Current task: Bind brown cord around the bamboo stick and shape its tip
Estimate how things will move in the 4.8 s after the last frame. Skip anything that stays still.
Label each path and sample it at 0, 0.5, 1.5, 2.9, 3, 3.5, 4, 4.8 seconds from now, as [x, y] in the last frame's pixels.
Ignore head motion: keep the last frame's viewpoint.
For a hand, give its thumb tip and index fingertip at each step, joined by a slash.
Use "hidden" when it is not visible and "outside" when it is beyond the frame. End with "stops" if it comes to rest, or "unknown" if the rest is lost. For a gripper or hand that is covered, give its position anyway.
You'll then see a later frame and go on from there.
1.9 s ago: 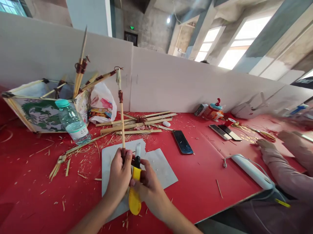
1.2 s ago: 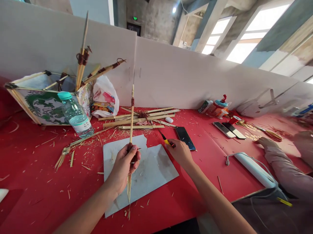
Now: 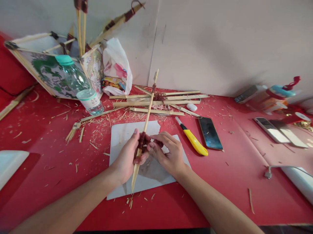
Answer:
carved bamboo stick bound with brown cord: [143, 135] [148, 134] [145, 133] [148, 135] [149, 135] [153, 133] stops
left hand: [142, 127]/[148, 139] [142, 130]/[153, 141] [147, 139]/[153, 136] [145, 141]/[151, 133] [147, 141]/[151, 133] [153, 141]/[153, 134] [155, 141]/[151, 137] [153, 139]/[148, 137]
right hand: [153, 142]/[149, 138] [158, 138]/[155, 141] [158, 140]/[154, 143] [153, 146]/[150, 143] [154, 145]/[152, 142] [157, 141]/[156, 137] [157, 143]/[159, 140] [158, 143]/[155, 143]

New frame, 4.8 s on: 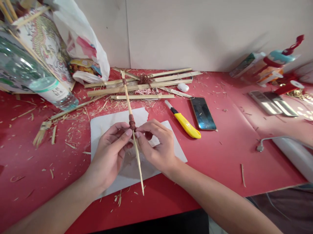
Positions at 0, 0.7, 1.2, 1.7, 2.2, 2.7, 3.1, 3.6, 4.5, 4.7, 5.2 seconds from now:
left hand: [134, 129]/[129, 127] [136, 131]/[130, 129] [132, 129]/[131, 126] [129, 130]/[130, 125] [128, 129]/[128, 123] [128, 129]/[128, 124] [132, 129]/[128, 124] [131, 130]/[127, 126] [131, 129]/[127, 125] [131, 129]/[127, 125] [127, 128]/[122, 123]
right hand: [140, 133]/[137, 134] [139, 132]/[139, 134] [136, 136]/[139, 139] [137, 137]/[137, 140] [137, 139]/[136, 140] [139, 138]/[135, 135] [136, 135]/[133, 134] [139, 135]/[138, 137] [139, 136]/[136, 137] [139, 136]/[136, 138] [142, 133]/[137, 131]

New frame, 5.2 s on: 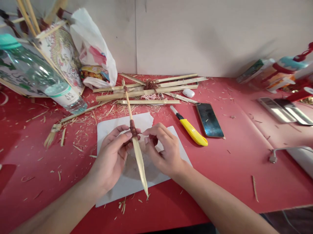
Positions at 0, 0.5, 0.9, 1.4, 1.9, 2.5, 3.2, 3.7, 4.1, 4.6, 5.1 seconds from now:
left hand: [133, 133]/[128, 128] [136, 134]/[134, 132] [137, 136]/[134, 131] [139, 137]/[134, 131] [137, 136]/[134, 132] [138, 139]/[135, 131] [138, 136]/[135, 132] [140, 138]/[136, 131] stops
right hand: [148, 139]/[144, 137] [145, 137]/[140, 136] [146, 140]/[139, 139] [146, 140]/[141, 141] [149, 142]/[136, 139] [151, 142]/[138, 142] [153, 142]/[142, 141] [149, 142]/[137, 141] [152, 141]/[141, 142] stops

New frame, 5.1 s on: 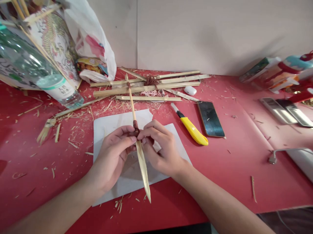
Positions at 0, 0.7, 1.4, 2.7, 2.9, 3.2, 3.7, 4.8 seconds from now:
right hand: [146, 141]/[138, 141] [144, 137]/[140, 139] [149, 136]/[139, 139] [144, 132]/[142, 138] [147, 135]/[145, 139] [143, 141]/[139, 144] [145, 136]/[139, 138] [145, 136]/[145, 139]

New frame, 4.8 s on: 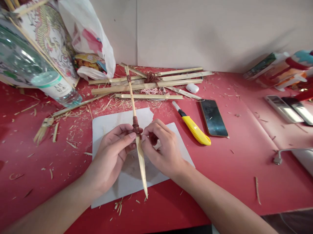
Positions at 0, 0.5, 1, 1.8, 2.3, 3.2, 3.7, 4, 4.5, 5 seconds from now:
left hand: [138, 132]/[134, 130] [138, 133]/[132, 129] [140, 133]/[133, 130] [139, 133]/[132, 130] [142, 135]/[139, 130] [139, 133]/[133, 130] [140, 133]/[129, 125] [137, 131]/[130, 123] [140, 134]/[131, 125] [139, 135]/[133, 124]
right hand: [146, 136]/[146, 140] [142, 139]/[140, 137] [146, 135]/[142, 137] [142, 136]/[144, 138] [145, 135]/[143, 138] [145, 134]/[144, 139] [143, 140]/[144, 145] [145, 138]/[145, 142] [144, 136]/[146, 141] [146, 130]/[147, 136]

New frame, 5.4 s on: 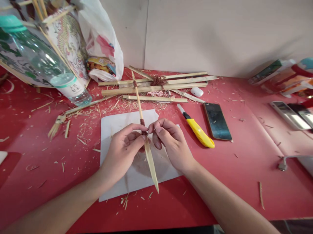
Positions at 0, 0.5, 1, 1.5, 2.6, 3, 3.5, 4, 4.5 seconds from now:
carved bamboo stick bound with brown cord: [143, 127] [144, 128] [143, 126] [143, 125] [143, 127] [144, 128] [145, 126] [147, 127] [167, 118]
left hand: [149, 135]/[149, 132] [149, 136]/[149, 133] [150, 134]/[148, 132] [147, 133]/[149, 133] [147, 135]/[150, 137] [148, 135]/[150, 139] [146, 130]/[151, 133] [150, 132]/[146, 124] [141, 128]/[141, 120]
right hand: [155, 125]/[156, 133] [156, 125]/[158, 133] [148, 133]/[152, 141] [150, 131]/[152, 141] [154, 132]/[151, 138] [152, 131]/[153, 138] [167, 120]/[161, 131] [157, 127]/[152, 122] [165, 124]/[163, 114]

